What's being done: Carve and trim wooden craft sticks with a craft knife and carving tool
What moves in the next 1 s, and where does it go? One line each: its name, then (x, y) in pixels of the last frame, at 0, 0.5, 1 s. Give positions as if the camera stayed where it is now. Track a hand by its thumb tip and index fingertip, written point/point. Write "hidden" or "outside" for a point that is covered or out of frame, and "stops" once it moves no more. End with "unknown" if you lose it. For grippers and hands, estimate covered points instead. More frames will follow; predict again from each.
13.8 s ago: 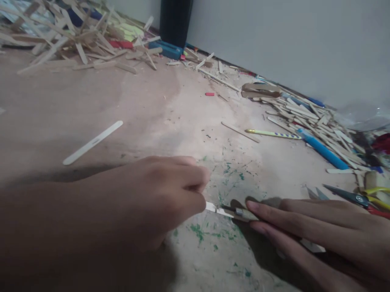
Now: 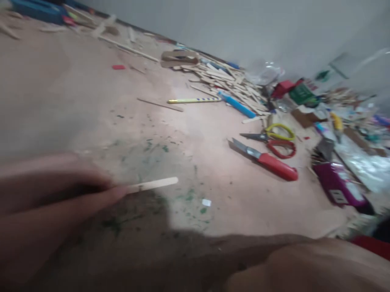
marked wooden craft stick: hidden (146, 188) (137, 196)

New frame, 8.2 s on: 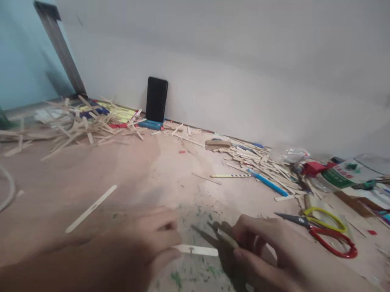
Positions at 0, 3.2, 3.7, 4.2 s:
wooden-handled carving tool: (234, 243) hidden hidden (221, 254)
left hand: (165, 241)/(172, 259) (165, 244)/(170, 269) stops

